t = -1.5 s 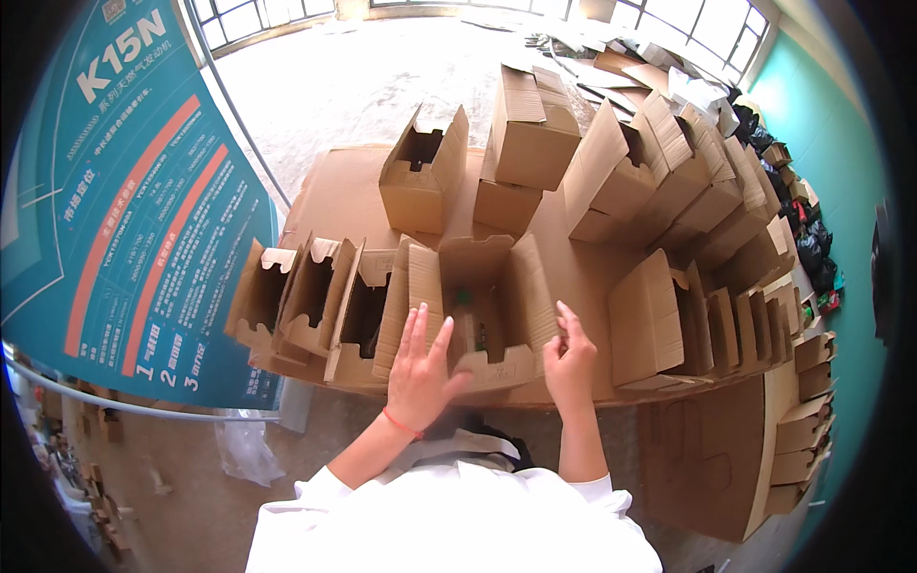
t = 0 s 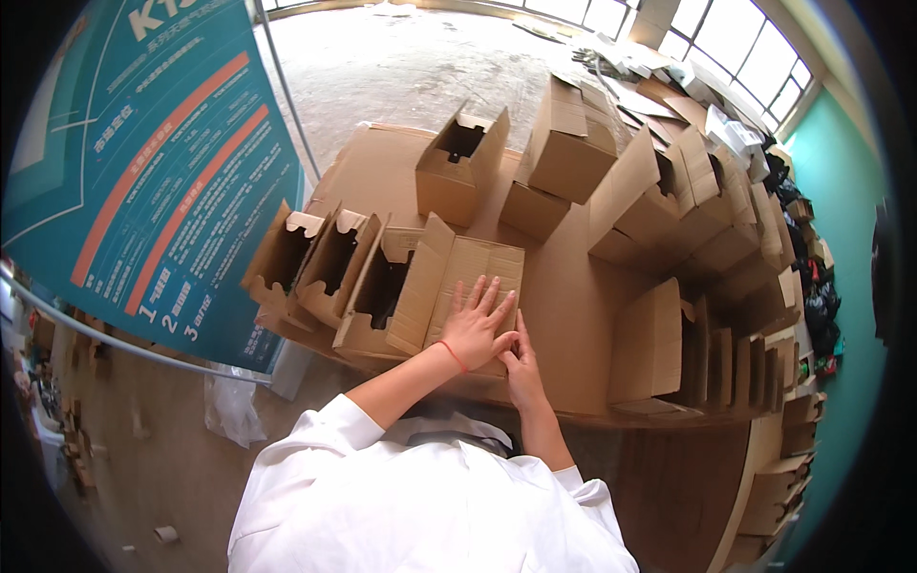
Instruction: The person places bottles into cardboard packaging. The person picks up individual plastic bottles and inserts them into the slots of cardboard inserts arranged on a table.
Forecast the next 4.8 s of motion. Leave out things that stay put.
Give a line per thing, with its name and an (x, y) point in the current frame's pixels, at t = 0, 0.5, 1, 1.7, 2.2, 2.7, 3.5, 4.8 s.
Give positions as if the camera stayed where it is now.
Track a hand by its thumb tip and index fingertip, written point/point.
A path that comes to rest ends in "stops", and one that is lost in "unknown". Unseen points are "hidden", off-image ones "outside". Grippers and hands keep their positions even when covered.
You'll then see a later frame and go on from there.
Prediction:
brown cardboard box: (655, 348) (652, 349) (560, 324) (556, 341) (557, 329) stops
left hand: (515, 336)/(510, 292) (510, 335)/(508, 292) (515, 325)/(509, 283) (528, 353)/(531, 311) (533, 398)/(529, 347) (521, 392)/(524, 339) (526, 386)/(524, 331) (531, 389)/(529, 334)
right hand: (494, 346)/(514, 312) (662, 363)/(677, 353) (530, 324)/(536, 319) (574, 371)/(615, 352) (568, 298)/(577, 258) (694, 311)/(696, 299) (698, 357)/(712, 336) (657, 377)/(672, 362)

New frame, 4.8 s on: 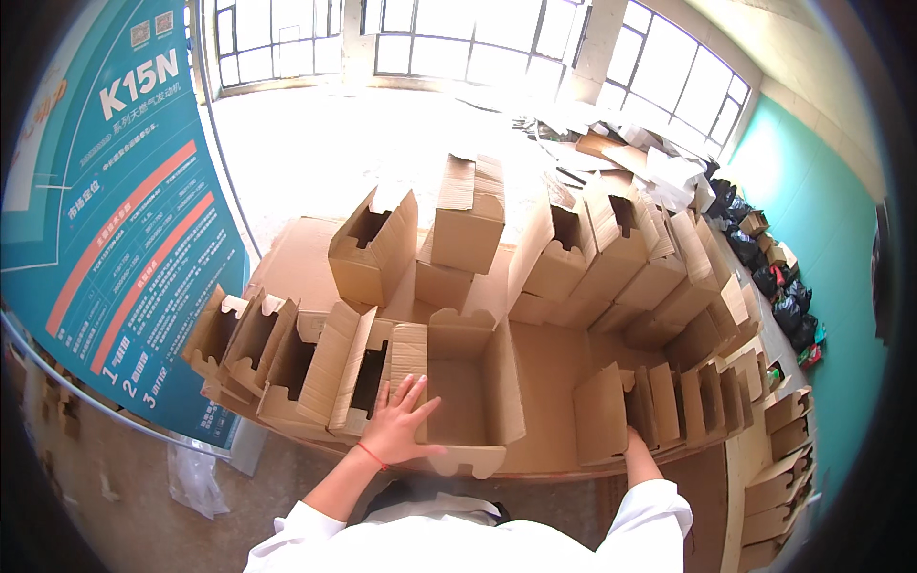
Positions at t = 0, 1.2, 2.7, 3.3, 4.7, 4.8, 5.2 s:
brown cardboard box: (612, 413) (612, 413) (612, 413) (612, 413) (612, 413) (612, 413) (654, 408)
green-labelled plastic bottle: hidden (631, 398) (459, 404) hidden hidden hidden hidden
right hand: (599, 425)/(617, 407) (621, 428)/(640, 407) (475, 430)/(470, 410) (483, 432)/(524, 384) (502, 441)/(520, 415) (550, 436)/(571, 415) (644, 430)/(665, 415)

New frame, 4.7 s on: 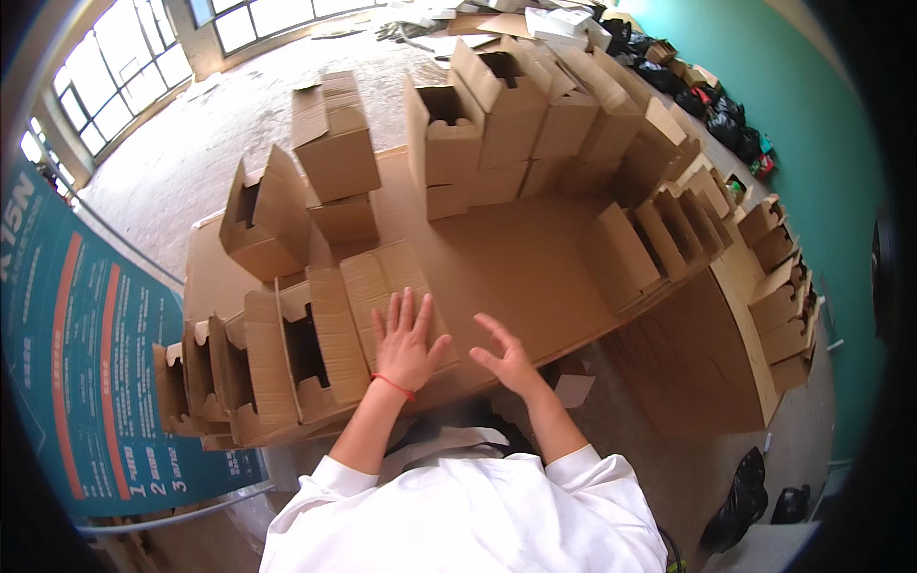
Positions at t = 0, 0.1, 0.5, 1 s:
brown cardboard box: (623, 258) (623, 258) (623, 255) (588, 267)
right hand: (474, 351)/(481, 315) (522, 325)/(535, 294) (620, 281)/(637, 259) (558, 285)/(564, 282)

